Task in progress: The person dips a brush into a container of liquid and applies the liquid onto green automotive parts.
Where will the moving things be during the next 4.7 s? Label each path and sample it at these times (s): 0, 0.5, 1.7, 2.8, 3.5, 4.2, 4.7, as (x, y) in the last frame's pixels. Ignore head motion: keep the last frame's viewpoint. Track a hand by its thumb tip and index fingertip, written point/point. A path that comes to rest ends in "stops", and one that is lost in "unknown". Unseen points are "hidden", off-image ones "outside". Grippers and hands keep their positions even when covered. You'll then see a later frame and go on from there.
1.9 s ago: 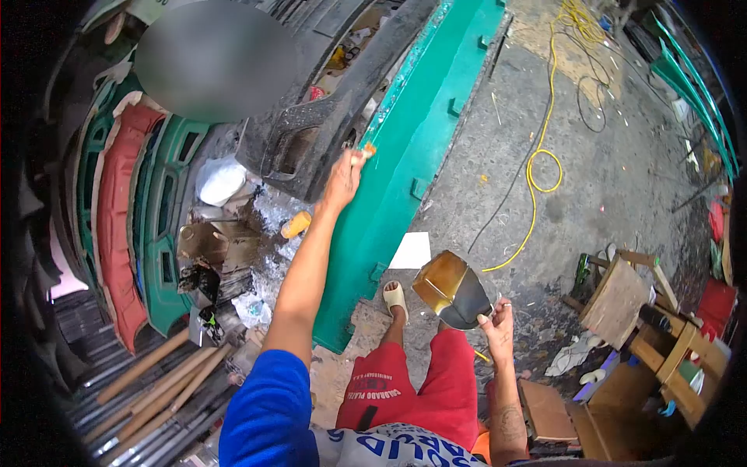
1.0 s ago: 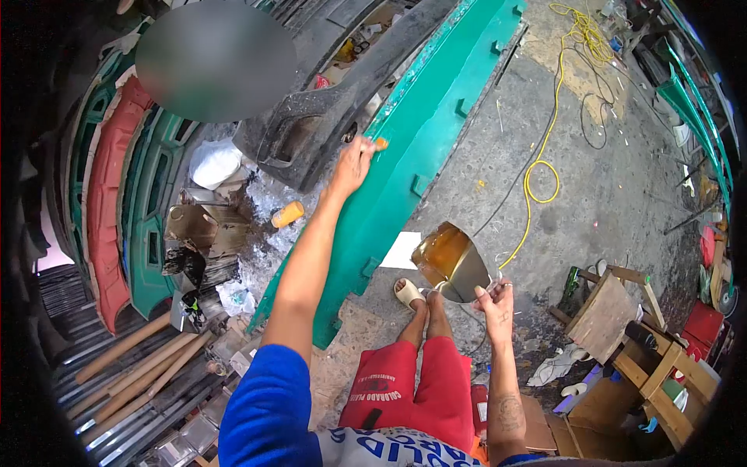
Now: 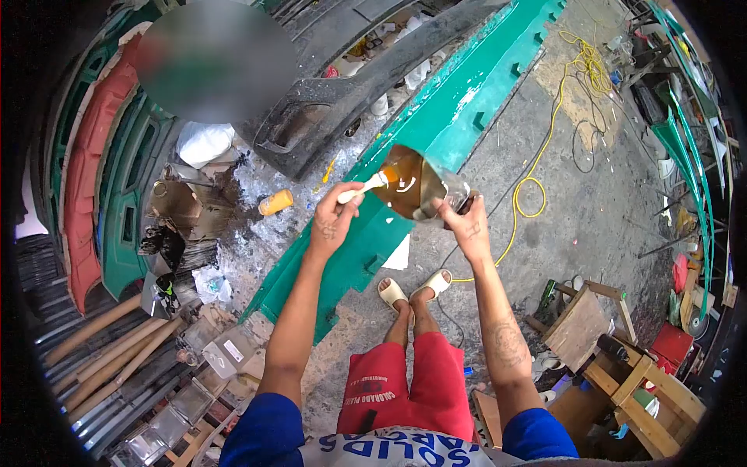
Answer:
small white-handled paintbrush: (366, 186) (348, 215) (378, 164) (421, 122) (377, 179) (444, 91) (422, 116)
cut-open plastic container of amber liquid: (414, 184) (445, 154) (517, 214) (515, 237) (502, 224) (513, 181) (483, 144)
left hand: (363, 201)/(365, 191) (344, 227)/(341, 220) (379, 179)/(375, 173) (418, 122)/(414, 121) (383, 179)/(373, 183) (443, 101)/(441, 95) (416, 124)/(415, 119)
right hand: (435, 205)/(453, 201) (471, 173)/(476, 176) (541, 245)/(546, 236) (533, 271)/(542, 262) (525, 251)/(532, 246) (538, 206)/(544, 201) (506, 162)/(517, 165)

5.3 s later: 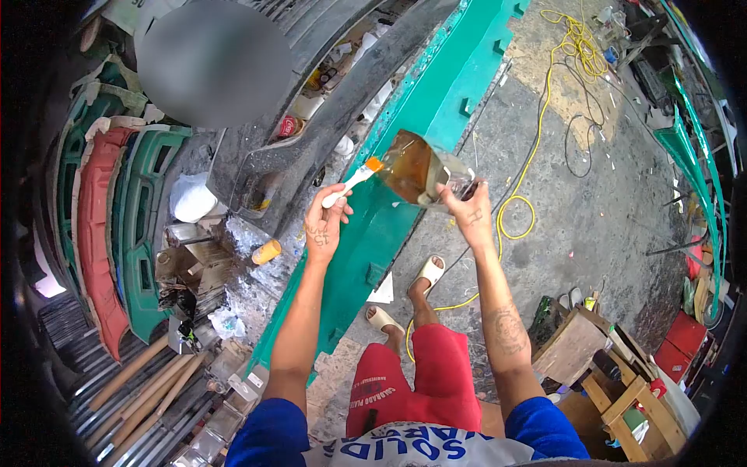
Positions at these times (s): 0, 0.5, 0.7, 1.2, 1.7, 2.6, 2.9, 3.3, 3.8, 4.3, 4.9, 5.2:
small white-handled paintbrush: (355, 180) (323, 270) (364, 203) (393, 132) (324, 238) (421, 87) (385, 148) (335, 251) (300, 325) (315, 282) (294, 342) (357, 224)
cut-open plastic container of amber liquid: (419, 170) (485, 192) (505, 224) (510, 243) (502, 265) (531, 175) (508, 178) (471, 195) (476, 202) (509, 220) (482, 148) (502, 116)
left hand: (341, 198)/(342, 187) (322, 268)/(318, 266) (370, 186)/(361, 190) (393, 137)/(385, 133) (327, 232)/(320, 229) (418, 94)/(414, 88) (380, 159)/(375, 154) (332, 262)/(325, 258) (299, 333)/(295, 331) (330, 283)/(325, 279) (302, 334)/(298, 329) (378, 219)/(366, 214)
right hand: (442, 188)/(463, 182) (513, 223)/(523, 213) (528, 256)/(537, 246) (533, 276)/(539, 266) (522, 300)/(526, 291) (561, 203)/(568, 190) (539, 203)/(549, 189) (504, 215)/(514, 205) (515, 217)/(520, 209) (559, 234)/(556, 230) (537, 130)/(532, 133) (553, 97)/(546, 98)

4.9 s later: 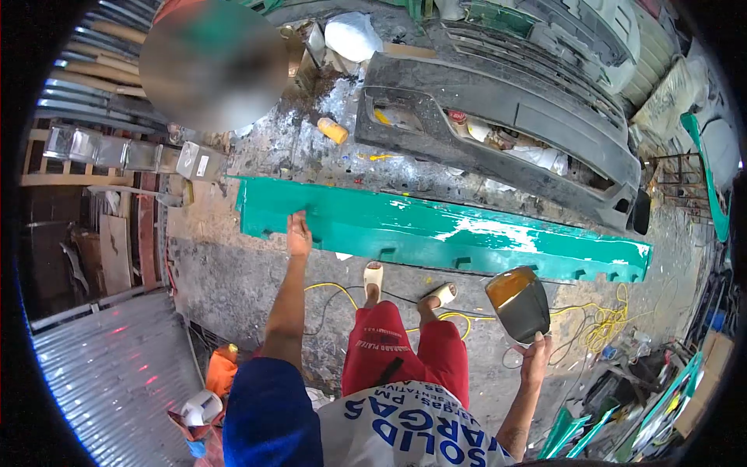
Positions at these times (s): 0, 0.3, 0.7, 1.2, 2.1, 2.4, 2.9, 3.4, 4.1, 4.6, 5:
small white-handled paintbrush: (299, 216) (426, 230) (452, 238) (447, 240) (395, 232) (315, 216) (418, 215) (566, 258) (530, 232) (529, 230) (599, 247)
cut-open plastic container of amber liquid: (519, 305) (541, 307) (551, 310) (540, 297) (485, 265) (493, 269) (535, 300) (565, 283) (575, 266) (593, 310) (584, 348)
left hand: (311, 220)/(312, 214) (436, 245)/(436, 234) (448, 241)/(450, 239) (454, 256)/(458, 246) (383, 244)/(387, 233) (300, 226)/(303, 220) (427, 231)/(428, 222) (560, 260)/(561, 256) (525, 233)/(523, 231) (531, 233)/(527, 230) (599, 252)/(596, 248)
right hand: (542, 333)/(538, 329) (562, 334)/(560, 328) (569, 336)/(568, 329) (565, 321)/(564, 310) (514, 287)/(515, 278) (517, 292)/(526, 280) (549, 321)/(551, 323) (572, 300)/(580, 305) (582, 284)/(584, 289) (599, 331)/(596, 333) (583, 369)/(580, 372)

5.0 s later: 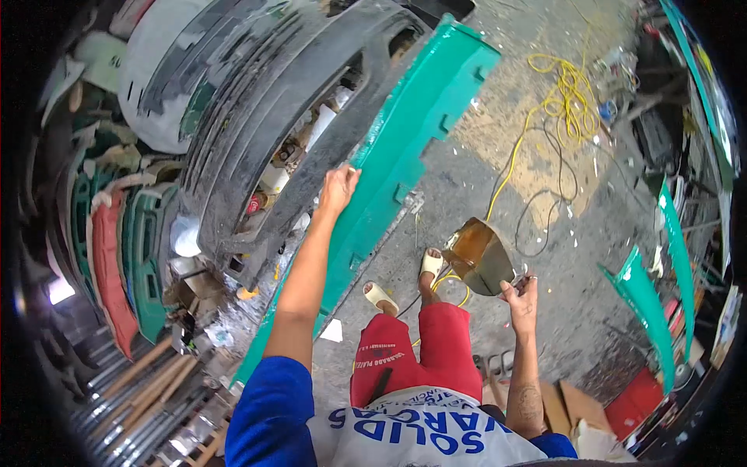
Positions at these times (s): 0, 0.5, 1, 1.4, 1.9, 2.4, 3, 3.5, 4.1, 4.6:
small white-handled paintbrush: (353, 172) (340, 199) (295, 281) (276, 321) (332, 211) (295, 287) (315, 261) (354, 187) (291, 299) (333, 264)
cut-open plastic container of amber liquid: (480, 257) (479, 282) (425, 311) (416, 318) (425, 340) (415, 341) (390, 329) (399, 286) (372, 267) (362, 266)
left hand: (359, 172)/(353, 176) (339, 210)/(336, 202) (297, 295)/(295, 287) (277, 322)/(274, 320) (334, 205)/(335, 203) (286, 292)/(289, 288) (318, 251)/(314, 254) (350, 186)/(351, 183) (288, 311)/(287, 304) (334, 271)/(335, 262)
right hand: (502, 283)/(517, 273) (493, 314)/(511, 304) (442, 344)/(453, 332) (433, 350)/(445, 338) (435, 371)/(451, 361) (426, 370)/(444, 361) (404, 358)/(424, 348) (412, 313)/(432, 305) (386, 290)/(407, 280) (365, 283)/(392, 273)

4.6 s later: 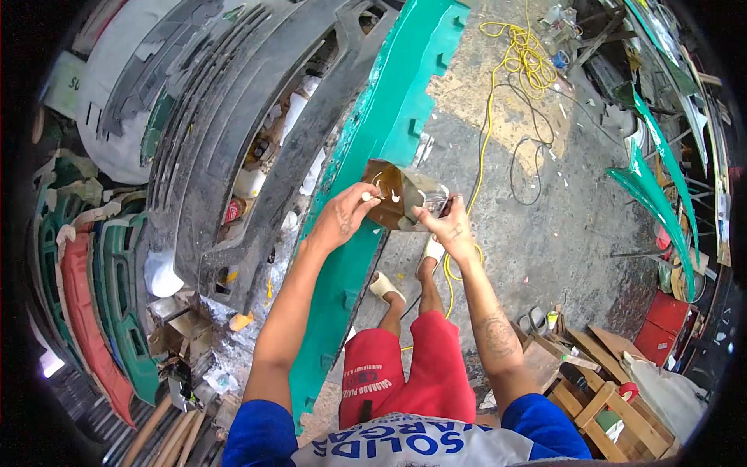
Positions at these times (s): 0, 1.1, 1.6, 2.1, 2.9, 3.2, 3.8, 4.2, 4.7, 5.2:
small white-handled paintbrush: (372, 194) (331, 225) (396, 81) (361, 154) (325, 243) (377, 139) (337, 205) (300, 332) (323, 274) (311, 311)
cut-open plastic container of amber liquid: (404, 196) (493, 193) (516, 172) (503, 175) (489, 209) (484, 225) (463, 215) (439, 216) (443, 169) (407, 153)
left hand: (376, 202)/(375, 191) (332, 217)/(327, 222) (401, 61)/(393, 68) (356, 164)/(354, 161) (330, 245)/(323, 249) (387, 112)/(376, 120) (336, 218)/(331, 210) (300, 343)/(300, 338) (337, 269)/(329, 264) (312, 323)/(319, 315)
right hand: (416, 210)/(438, 200) (512, 223)/(517, 219) (538, 192)/(540, 191) (530, 197)/(532, 192) (518, 236)/(522, 227) (509, 254)/(519, 245) (494, 238)/(503, 225) (480, 227)/(479, 217) (489, 162)/(486, 149) (441, 126)/(433, 113)

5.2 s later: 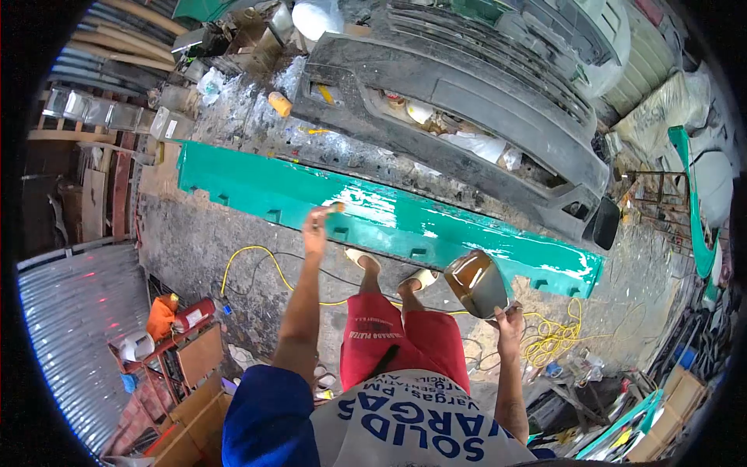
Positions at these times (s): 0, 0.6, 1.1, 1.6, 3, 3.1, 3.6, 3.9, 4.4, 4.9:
small white-handled paintbrush: (330, 209) (384, 221) (408, 230) (305, 204) (314, 205) (292, 196) (270, 187) (351, 210) (490, 254) (548, 294)
cut-open plastic container of amber liquid: (476, 284) (515, 275) (519, 276) (514, 271) (439, 213) (437, 212) (453, 225) (488, 260) (541, 310) (546, 300)
left hand: (321, 212)/(328, 216) (375, 223)/(380, 225) (415, 247)/(417, 237) (308, 209)/(310, 204) (314, 213)/(318, 204) (285, 204)/(289, 195) (279, 196)/(276, 186) (365, 225)/(362, 215) (497, 266)/(497, 259) (549, 299)/(553, 293)
right hand: (498, 309)/(505, 299) (537, 300)/(539, 292) (540, 301)/(545, 291) (538, 294)/(540, 288) (462, 232)/(469, 230) (461, 231)/(468, 230) (471, 251)/(483, 244) (508, 291)/(509, 288) (551, 334)/(556, 328) (551, 321)/(555, 319)

